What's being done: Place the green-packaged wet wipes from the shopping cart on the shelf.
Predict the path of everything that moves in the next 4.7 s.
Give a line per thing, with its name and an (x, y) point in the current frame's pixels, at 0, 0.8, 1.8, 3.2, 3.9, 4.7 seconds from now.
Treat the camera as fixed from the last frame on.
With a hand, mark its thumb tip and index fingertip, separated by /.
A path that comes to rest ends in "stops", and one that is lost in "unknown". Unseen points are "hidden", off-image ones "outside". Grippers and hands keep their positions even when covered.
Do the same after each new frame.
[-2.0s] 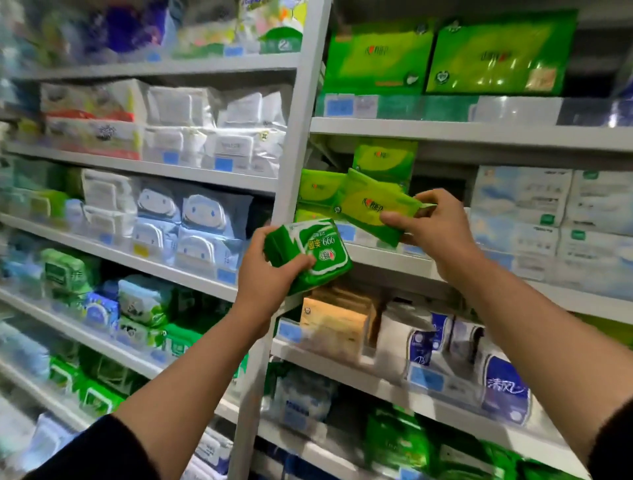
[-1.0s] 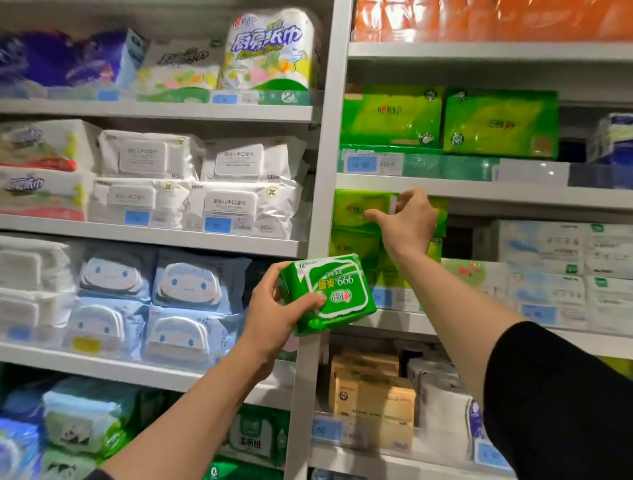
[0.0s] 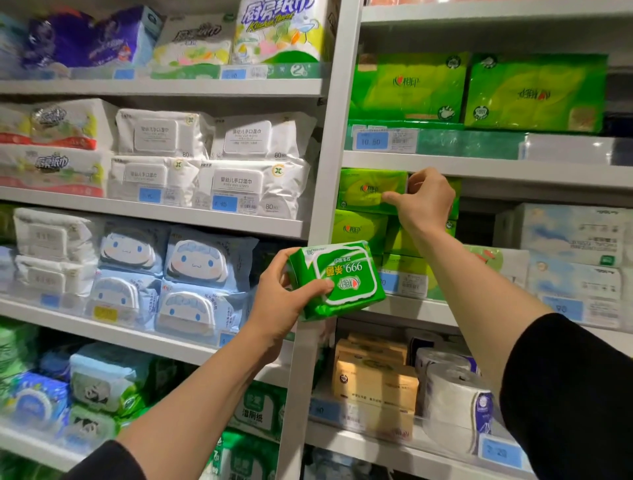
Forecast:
light green tissue pack: (372, 190) (374, 192) (386, 198) hidden hidden hidden
green wet wipes pack with white-rimmed lid: (338, 278) (348, 281) (545, 420) outside outside outside
left hand: (329, 286)/(314, 256) (339, 288)/(326, 259) (544, 427)/(522, 389) outside outside outside
right hand: (383, 188)/(408, 184) (386, 190)/(411, 181) outside outside outside outside

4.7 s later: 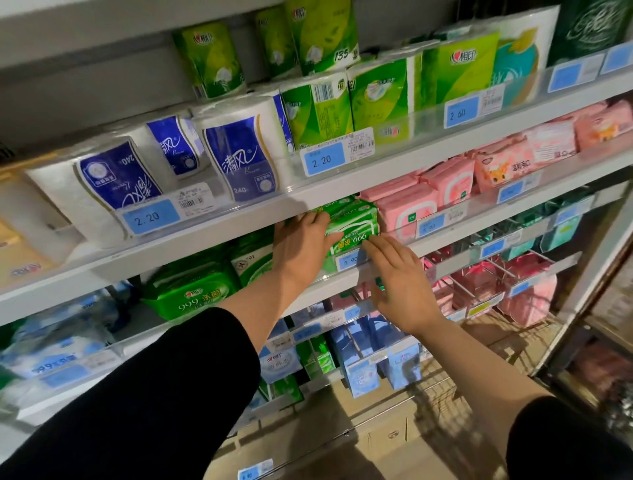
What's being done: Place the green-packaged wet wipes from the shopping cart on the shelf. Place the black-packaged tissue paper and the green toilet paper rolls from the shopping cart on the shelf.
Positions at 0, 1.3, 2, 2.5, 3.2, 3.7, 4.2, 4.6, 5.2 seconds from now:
green wet wipes pack with white-rimmed lid: (348, 230) hidden hidden hidden (369, 242) hidden hidden hidden hidden
black PINO tissue pack: hidden hidden outside outside (593, 163) (559, 47) (553, 49) (552, 74) (554, 88)
left hand: (338, 233)/(322, 221) outside outside outside (605, 115)/(539, 91) (559, 37)/(521, 16) (545, 30)/(517, 20) (546, 57)/(519, 46) (549, 72)/(522, 61)
right hand: (376, 287)/(366, 245) outside outside outside outside outside outside outside outside

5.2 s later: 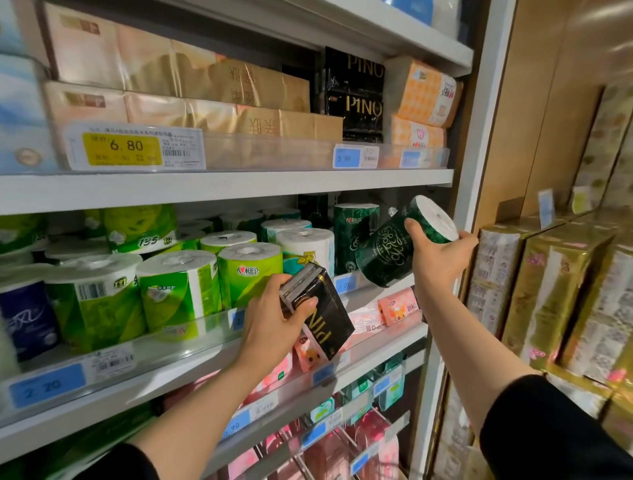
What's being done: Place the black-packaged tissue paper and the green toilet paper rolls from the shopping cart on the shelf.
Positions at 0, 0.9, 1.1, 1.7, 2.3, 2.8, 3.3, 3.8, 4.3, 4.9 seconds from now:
dark green toilet paper roll: (404, 241) (397, 229) (394, 227) (383, 222) (405, 222) (389, 227) (363, 230) (346, 238) stops
black PINO tissue pack: (319, 310) (320, 281) (322, 291) (323, 294) (329, 300) (330, 306) (326, 301) (315, 303) (291, 313) (273, 164)
left hand: (314, 297)/(297, 282) (309, 270)/(291, 266) (310, 279)/(296, 273) (313, 283)/(293, 274) (322, 288)/(301, 282) (322, 291)/(306, 283) (323, 283)/(302, 277) (307, 285)/(286, 281) (254, 306)/(234, 298) (236, 152)/(197, 139)
right hand: (409, 219)/(450, 227) (398, 206)/(438, 210) (393, 209)/(430, 206) (385, 216)/(422, 205) (401, 222)/(441, 211) (390, 226)/(430, 217) (348, 231)/(377, 203) (347, 237)/(366, 227) (320, 319)/(323, 301) (297, 174)/(307, 173)

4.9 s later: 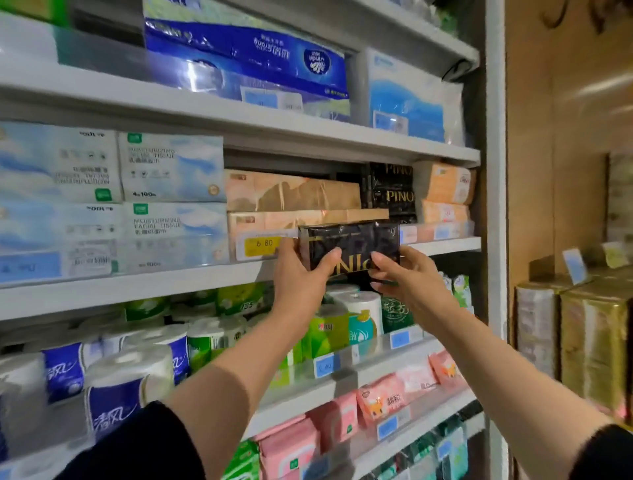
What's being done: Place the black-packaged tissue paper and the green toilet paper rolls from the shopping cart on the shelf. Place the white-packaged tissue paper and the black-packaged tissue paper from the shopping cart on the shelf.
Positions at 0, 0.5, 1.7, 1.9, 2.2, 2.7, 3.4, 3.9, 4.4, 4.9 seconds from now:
black PINO tissue pack: (351, 248) (409, 187) (407, 220) (410, 226) stops
black PINO tissue pack: hidden hidden hidden hidden outside outside outside outside outside (502, 337)
white tissue pack with green circle: hidden hidden hidden hidden outside outside outside outside outside (393, 367)
left hand: (339, 246)/(310, 238) (401, 181)/(381, 165) (395, 216)/(393, 213) (419, 236)/(427, 220) (547, 452)/(549, 423) outside outside outside outside (387, 365)/(367, 367)
right hand: (372, 255)/(375, 253) (439, 188)/(434, 195) (432, 231)/(427, 220) (442, 261)/(448, 241) (574, 442)/(573, 448) outside outside outside outside (546, 345)/(565, 330)

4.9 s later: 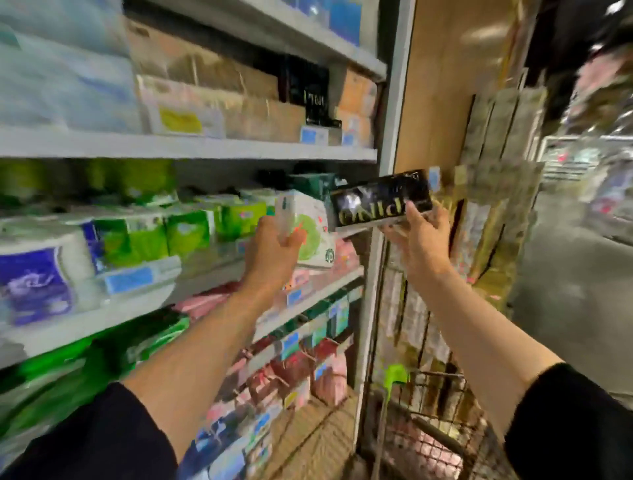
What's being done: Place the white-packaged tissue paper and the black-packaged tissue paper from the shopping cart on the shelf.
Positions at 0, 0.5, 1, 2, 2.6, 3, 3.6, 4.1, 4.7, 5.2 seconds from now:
black PINO tissue pack: (381, 201) (326, 117) (338, 83) (321, 107) (300, 87) stops
white tissue pack with green circle: (306, 230) (253, 130) (266, 84) (278, 104) (248, 101) (152, 136) outside outside outside outside
left hand: (301, 228)/(285, 232) (248, 123)/(231, 125) (259, 78)/(253, 70) (270, 101)/(263, 88) (237, 99)/(232, 89) (127, 137)/(125, 113) outside outside outside outside
right hand: (406, 209)/(418, 201) (343, 124)/(371, 115) (344, 92)/(371, 80) (329, 109)/(338, 103) (293, 82)/(295, 84) (180, 137)/(171, 105) outside outside outside outside

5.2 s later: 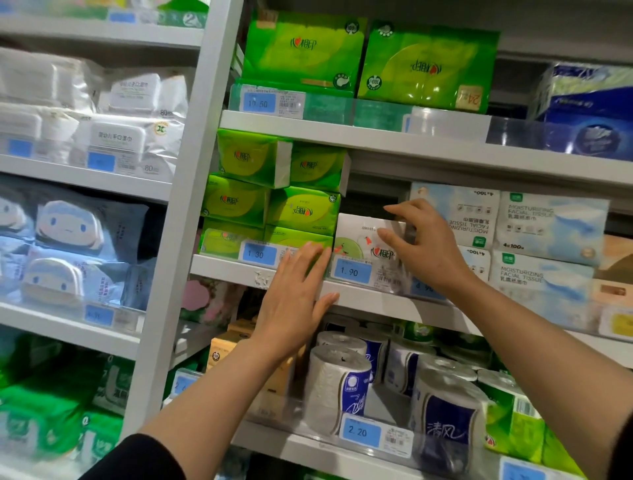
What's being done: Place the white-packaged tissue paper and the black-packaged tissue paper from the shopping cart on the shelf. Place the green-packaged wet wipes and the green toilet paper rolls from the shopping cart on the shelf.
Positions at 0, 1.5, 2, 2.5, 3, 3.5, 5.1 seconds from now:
light green tissue pack: (252, 157) (250, 165) (257, 165) (270, 161) (270, 161) hidden hidden
light green tissue pack: (318, 167) (330, 166) (331, 169) (334, 167) (352, 178) hidden hidden
left hand: (337, 291)/(328, 244) (283, 186)/(277, 132) (287, 195)/(279, 163) (306, 223)/(298, 190) (579, 413)/(576, 368) unknown
right hand: (380, 227)/(385, 202) (345, 170)/(361, 180) (342, 175)/(353, 182) (353, 178)/(365, 181) (628, 366)/outside unknown

